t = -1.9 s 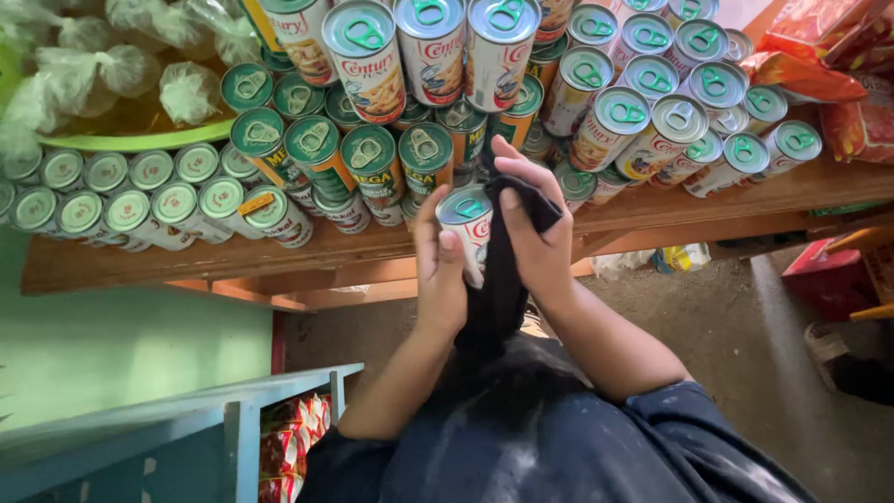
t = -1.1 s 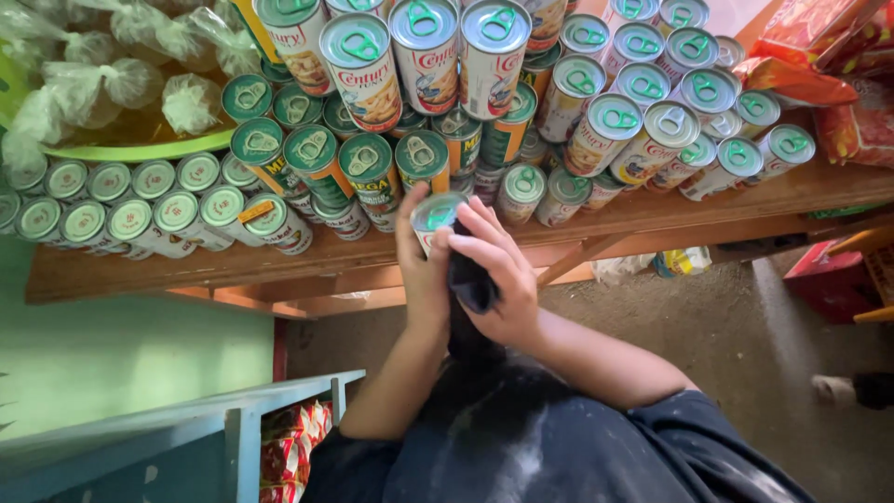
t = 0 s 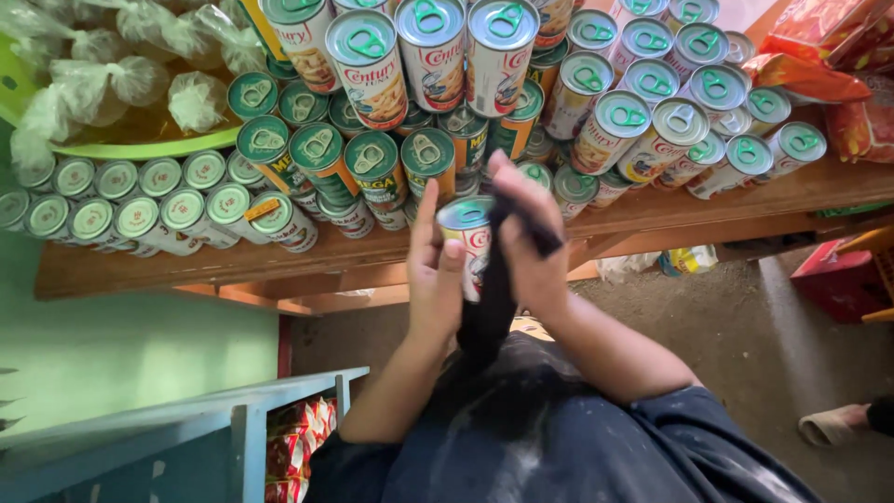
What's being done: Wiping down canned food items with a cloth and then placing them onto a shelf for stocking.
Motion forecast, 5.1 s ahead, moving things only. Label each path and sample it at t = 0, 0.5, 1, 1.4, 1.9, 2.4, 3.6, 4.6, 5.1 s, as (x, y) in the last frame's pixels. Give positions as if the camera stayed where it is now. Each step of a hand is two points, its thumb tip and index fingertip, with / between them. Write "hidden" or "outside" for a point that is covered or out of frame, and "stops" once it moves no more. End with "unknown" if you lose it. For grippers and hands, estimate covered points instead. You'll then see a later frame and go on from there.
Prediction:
white Century Tuna can: (468, 240) (459, 240) (459, 229) (470, 240) (448, 236) (468, 239) (455, 229) (462, 246) (450, 226)
black cloth: (497, 272) (493, 282) (488, 283) (505, 262) (476, 285) (496, 280) (477, 286) (492, 285) (479, 285)
left hand: (458, 251)/(432, 191) (455, 243)/(449, 224) (434, 225)/(455, 194) (478, 252)/(454, 201) (398, 235)/(428, 190) (441, 245)/(451, 188) (435, 244)/(441, 185) (411, 245)/(448, 195) (443, 233)/(459, 200)
right hand: (505, 219)/(498, 175) (498, 227)/(487, 183) (490, 225)/(482, 187) (512, 200)/(494, 163) (476, 254)/(474, 205) (510, 225)/(500, 169) (468, 257)/(481, 201) (506, 238)/(493, 177) (465, 256)/(478, 189)

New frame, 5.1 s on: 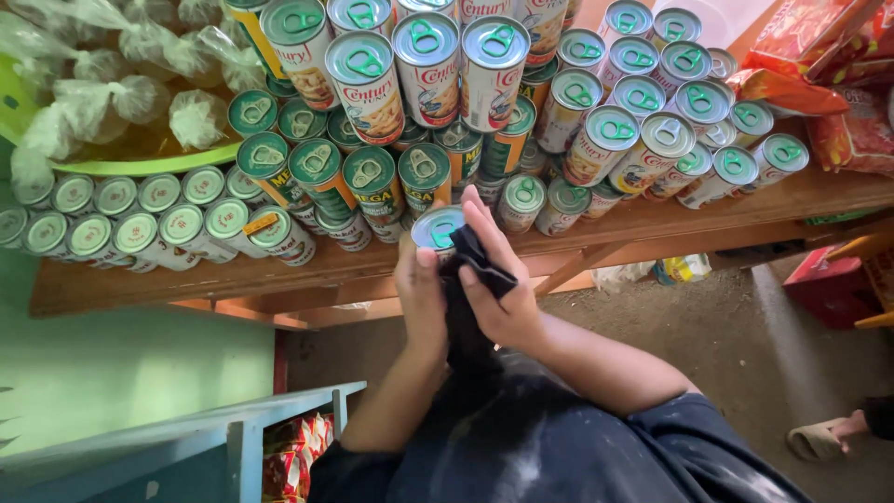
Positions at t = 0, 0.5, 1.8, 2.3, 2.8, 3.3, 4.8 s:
white Century Tuna can: (440, 239) (458, 250) (465, 253) (442, 236) (456, 244) (432, 234) (457, 253)
black cloth: (469, 296) (490, 289) (501, 281) (483, 278) (491, 284) (472, 290) (491, 286)
left hand: (432, 247)/(448, 214) (465, 266)/(447, 223) (502, 284)/(437, 230) (462, 250)/(423, 210) (423, 261)/(431, 211) (426, 249)/(405, 200) (448, 276)/(456, 209)
right hand: (455, 268)/(466, 203) (499, 227)/(484, 170) (511, 217)/(526, 183) (455, 284)/(480, 207) (476, 247)/(477, 191) (461, 286)/(468, 219) (497, 260)/(484, 200)

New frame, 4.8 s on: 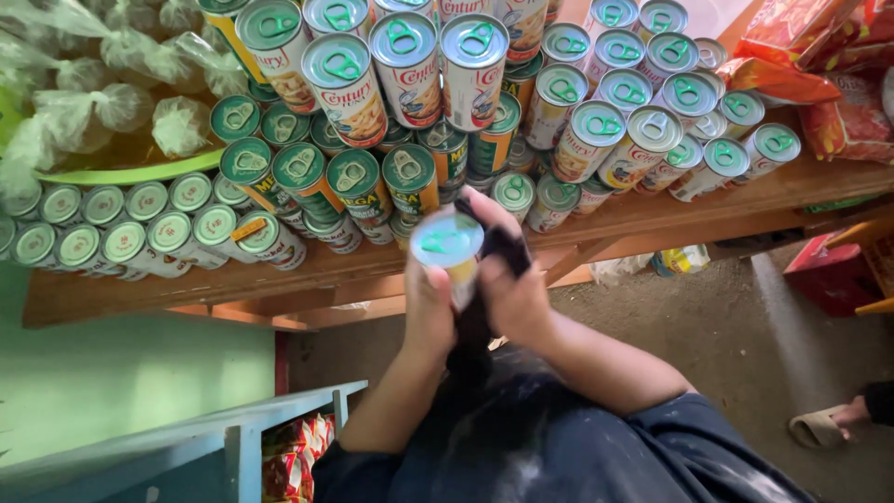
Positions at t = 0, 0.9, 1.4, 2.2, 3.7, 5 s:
white Century Tuna can: (448, 253) (452, 258) (440, 250) (439, 257) (450, 295) (472, 280)
black cloth: (483, 286) (483, 293) (470, 307) (466, 315) (505, 312) (503, 296)
left hand: (440, 277)/(448, 208) (423, 278)/(451, 208) (433, 276)/(399, 183) (398, 262)/(399, 167) (476, 346)/(428, 224) (439, 313)/(436, 217)
right hand: (489, 260)/(475, 199) (499, 234)/(459, 224) (454, 300)/(473, 224) (462, 305)/(471, 228) (503, 325)/(477, 245) (524, 290)/(501, 219)

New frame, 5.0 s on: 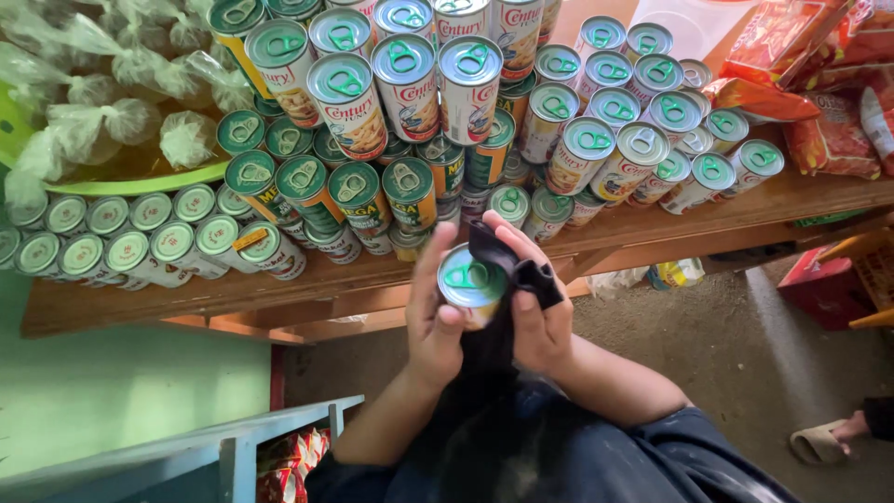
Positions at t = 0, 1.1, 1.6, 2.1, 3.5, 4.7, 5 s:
white Century Tuna can: (472, 285) (501, 303) (514, 343) (517, 344) (478, 308) (475, 296) (445, 291)
black cloth: (503, 300) (556, 320) (559, 312) (551, 292) (519, 309) (539, 286) (475, 304)
left hand: (440, 316)/(437, 225) (494, 356)/(485, 234) (516, 372)/(509, 317) (515, 379)/(515, 334) (451, 304)/(474, 269) (480, 333)/(464, 297) (419, 269)/(443, 261)
right hand: (523, 293)/(500, 226) (615, 326)/(558, 283) (606, 269)/(540, 284) (579, 246)/(529, 265) (540, 266)/(522, 253) (614, 252)/(569, 236) (483, 313)/(469, 269)

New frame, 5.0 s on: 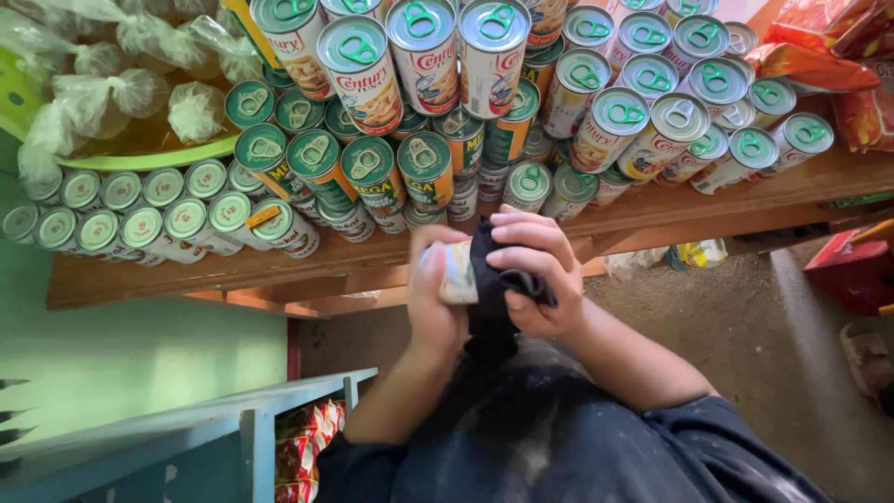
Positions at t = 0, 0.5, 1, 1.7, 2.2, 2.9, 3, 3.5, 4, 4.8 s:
white Century Tuna can: (462, 272) (500, 283) (487, 285) (464, 258) (429, 270) (436, 266) (424, 260) (421, 249) (413, 263) (411, 275)
black cloth: (494, 289) (541, 287) (529, 296) (507, 288) (491, 273) (485, 283) (475, 286) (463, 293) (461, 289) (453, 315)
left hand: (436, 249)/(460, 241) (527, 313)/(520, 283) (464, 259)/(494, 255) (440, 238)/(463, 234) (408, 290)/(413, 246) (418, 280)/(421, 249) (403, 278)/(405, 248) (379, 254)/(400, 235) (376, 269)/(396, 248) (364, 278)/(387, 257)
right hand: (504, 299)/(490, 252) (536, 209)/(516, 228) (550, 304)/(529, 302) (504, 297)/(506, 256) (503, 287)/(486, 223) (503, 285)/(490, 224) (489, 276)/(480, 225) (454, 287)/(472, 260) (461, 305)/(461, 227) (446, 334)/(455, 277)

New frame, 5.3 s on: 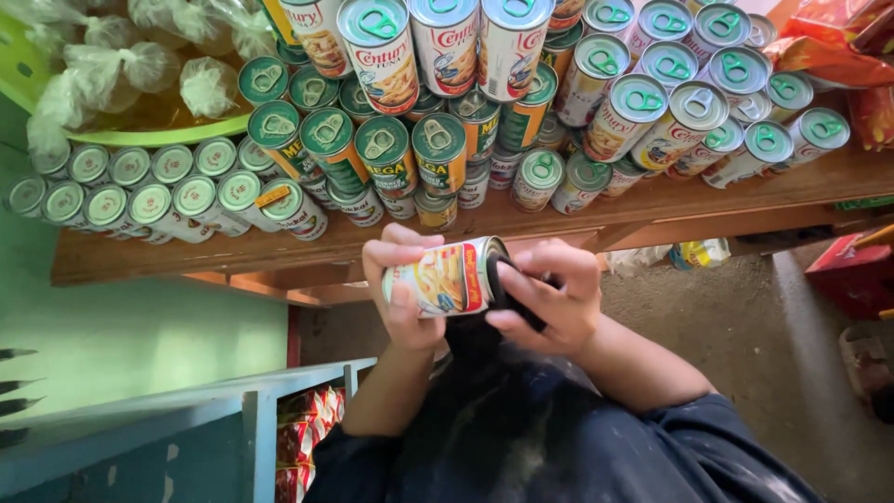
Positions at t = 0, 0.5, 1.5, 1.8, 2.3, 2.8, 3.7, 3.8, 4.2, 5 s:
white Century Tuna can: (446, 278) (418, 271) (626, 222) (675, 229) (710, 230) (720, 238) (720, 229) (721, 230) (711, 236) (716, 252)
black cloth: (493, 310) (475, 304) (690, 249) (756, 247) (794, 245) (808, 243) (814, 249) (810, 252) (812, 243) (785, 268)
left hand: (402, 289)/(425, 261) (382, 303)/(384, 264) (606, 246)/(588, 219) (666, 250)/(636, 227) (702, 246)/(668, 226) (718, 256)/(678, 233) (699, 223)/(685, 212) (702, 224)/(688, 213) (699, 246)/(675, 227) (703, 260)/(679, 241)
right hand: (491, 317)/(496, 271) (498, 285)/(478, 248) (700, 279)/(666, 224) (754, 258)/(708, 207) (816, 259)/(746, 209) (824, 248)/(755, 203) (856, 266)/(767, 225) (842, 271)/(766, 226) (831, 237)/(762, 201) (764, 252)/(756, 238)

